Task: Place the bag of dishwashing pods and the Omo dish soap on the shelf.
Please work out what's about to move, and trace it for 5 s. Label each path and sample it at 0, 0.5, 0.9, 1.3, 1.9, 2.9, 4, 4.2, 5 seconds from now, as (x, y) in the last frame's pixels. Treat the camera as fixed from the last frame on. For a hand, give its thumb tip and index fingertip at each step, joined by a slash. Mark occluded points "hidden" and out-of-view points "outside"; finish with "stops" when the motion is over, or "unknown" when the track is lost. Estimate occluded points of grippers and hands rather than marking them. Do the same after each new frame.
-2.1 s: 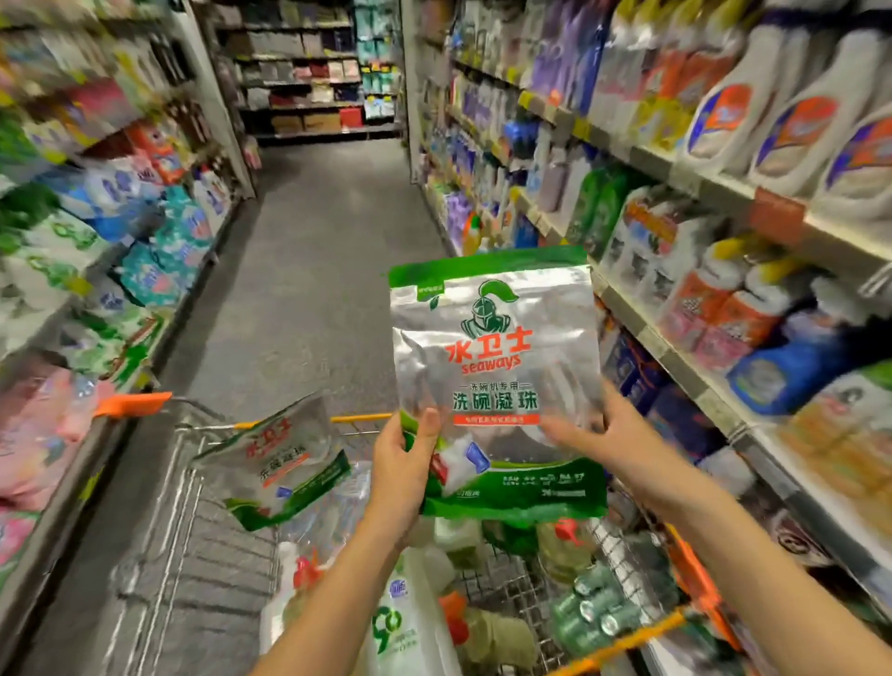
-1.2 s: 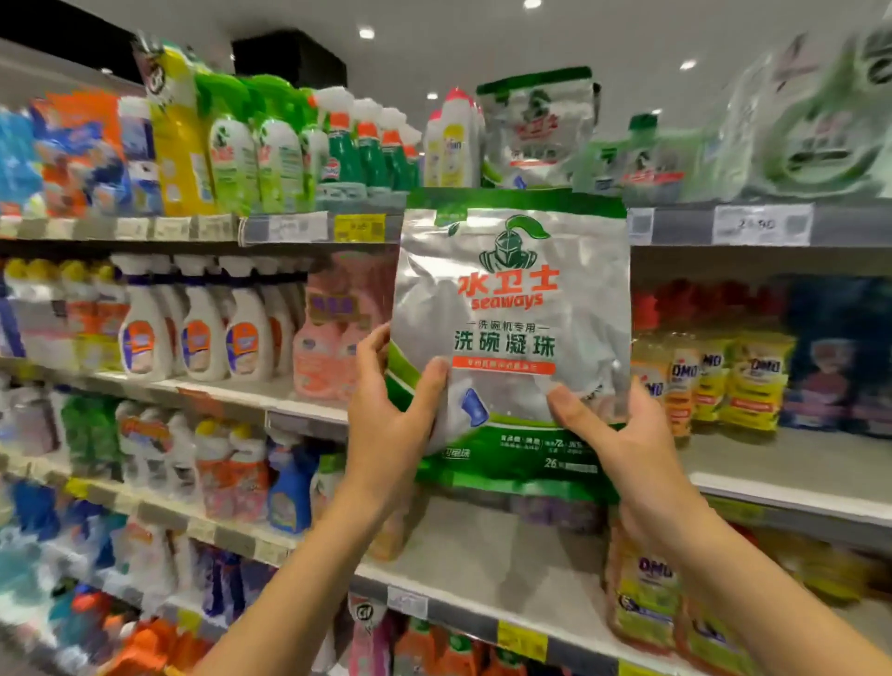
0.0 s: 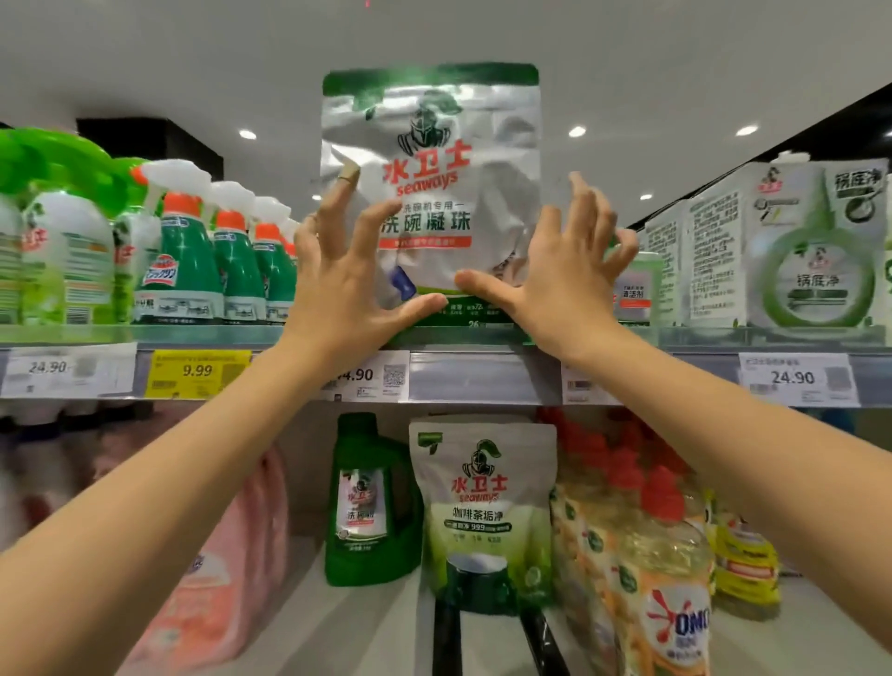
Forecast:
silver and green dishwashing pod bag: (431, 198) (441, 207) (449, 233) (454, 251) (453, 242) hidden hidden hidden hidden
left hand: (446, 295)/(403, 208) (390, 295)/(396, 302) (387, 299)/(402, 328) (386, 296)/(404, 325) (383, 297)/(406, 288) unknown
right hand: (452, 272)/(534, 216) (433, 334)/(394, 260) (417, 334)/(380, 284) (439, 320)/(424, 316) (400, 287)/(404, 280) unknown

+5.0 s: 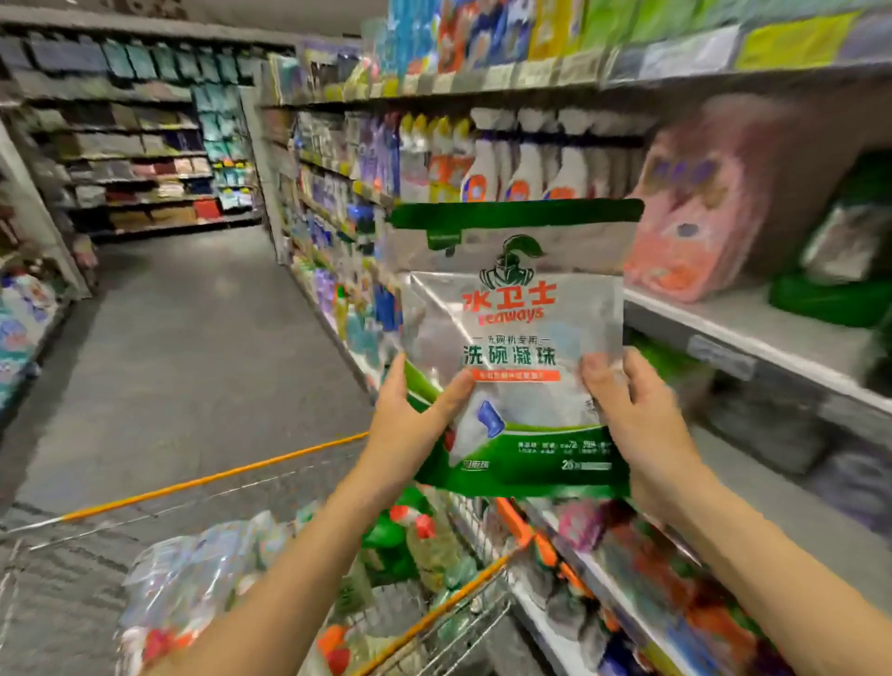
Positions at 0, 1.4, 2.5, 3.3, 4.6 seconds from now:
silver and green dishwashing pod bag: (513, 348) outside outside outside outside
left hand: (476, 367)/(433, 348) outside outside outside (186, 646)/(148, 654)
right hand: (586, 344)/(569, 352) outside outside outside outside/(208, 654)

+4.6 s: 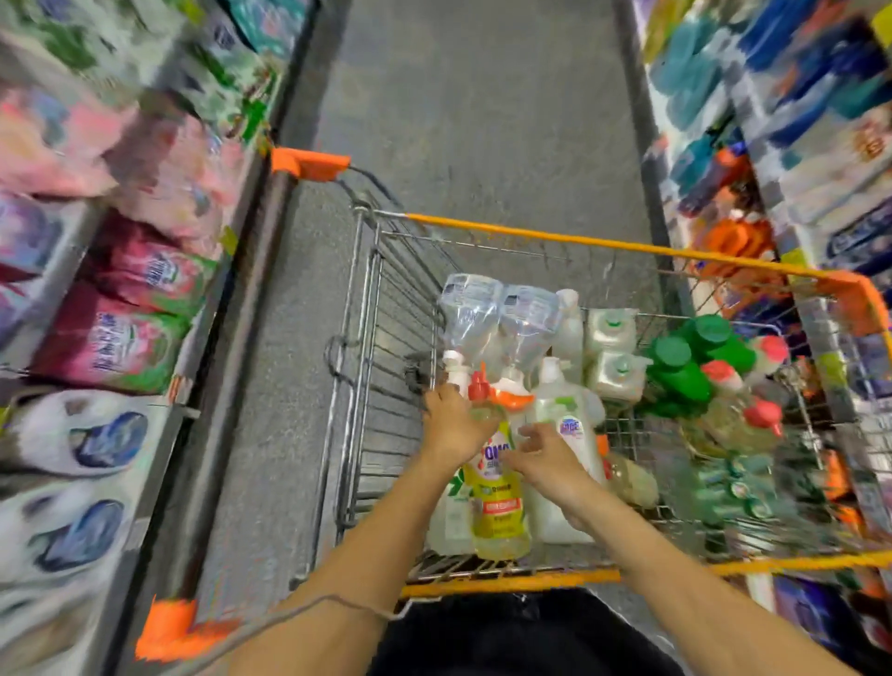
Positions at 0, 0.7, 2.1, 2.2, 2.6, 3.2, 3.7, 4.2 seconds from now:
small yellow OMO dish soap bottle: (495, 474) (534, 423) hidden hidden hidden hidden hidden hidden
left hand: (501, 417)/(459, 395) (541, 397)/(541, 390) unknown
right hand: (495, 452)/(514, 431) (522, 426)/(541, 393) unknown

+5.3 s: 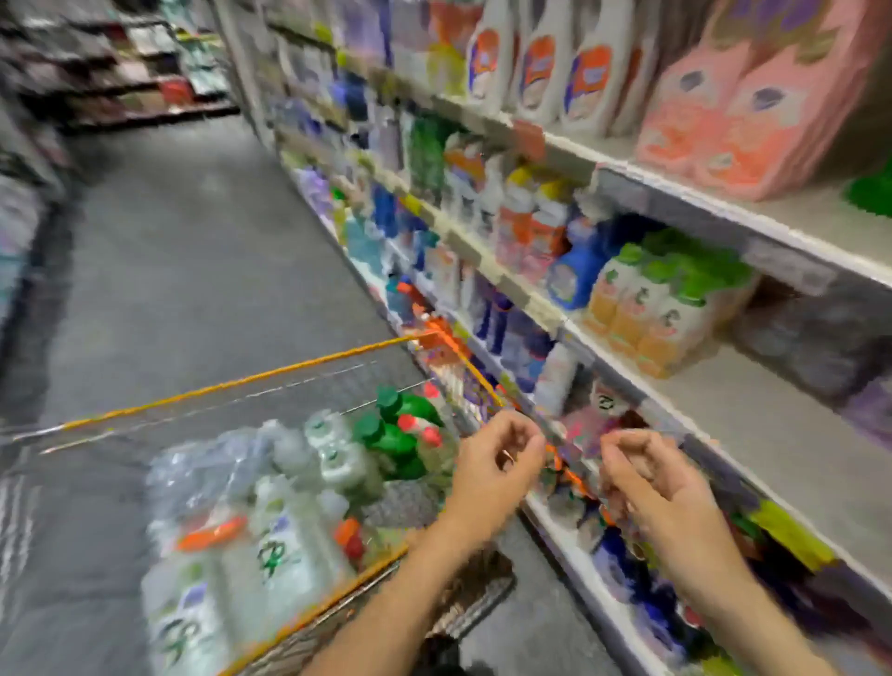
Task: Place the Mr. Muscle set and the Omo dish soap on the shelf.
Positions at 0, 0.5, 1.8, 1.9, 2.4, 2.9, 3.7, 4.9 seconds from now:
clear Mr. Muscle spray and refill set: (209, 481) (209, 481) (186, 444) (193, 440) (241, 421) (377, 417) (750, 406) (767, 361)
left hand: (543, 439)/(542, 450) (198, 528)/(194, 526) (170, 492)/(116, 470) (173, 474)/(116, 451) (173, 427)/(195, 439) (310, 401)/(324, 415) (709, 374)/(703, 362) (717, 391)/(705, 354)
right hand: (600, 453)/(595, 457) (254, 521)/(260, 509) (157, 424)/(179, 418) (162, 403)/(177, 396) (229, 382)/(252, 347) (385, 422)/(403, 367) (752, 437)/(796, 411) (754, 385)/(802, 364)

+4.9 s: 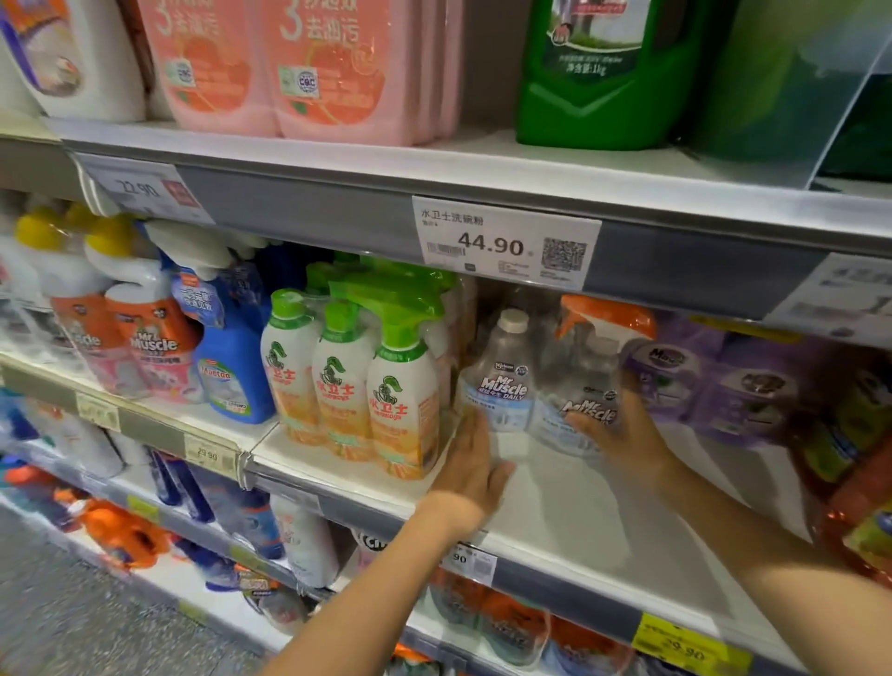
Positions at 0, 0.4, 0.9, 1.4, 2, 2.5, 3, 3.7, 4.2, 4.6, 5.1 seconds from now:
clear Mr. Muscle spray and refill set: (548, 383) (539, 356) (538, 349) stops
left hand: (515, 450)/(476, 400) (518, 471)/(490, 441) (517, 469)/(490, 436) (526, 449)/(528, 451) outside unknown
right hand: (552, 427)/(580, 367) (553, 384)/(589, 340) (550, 358)/(607, 342) (541, 461)/(534, 448) outside outside outside unknown

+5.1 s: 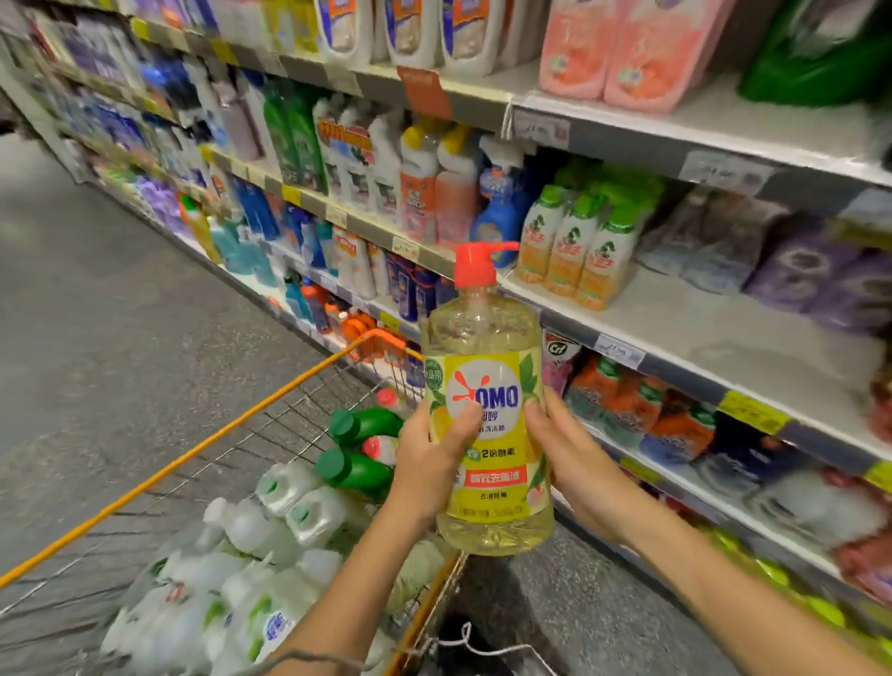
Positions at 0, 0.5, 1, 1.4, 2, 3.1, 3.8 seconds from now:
large yellow OMO pump bottle: (485, 411) outside outside outside outside outside outside
left hand: (487, 411)/(479, 395) outside outside outside outside outside outside
right hand: (517, 404)/(503, 371) outside outside outside outside outside outside

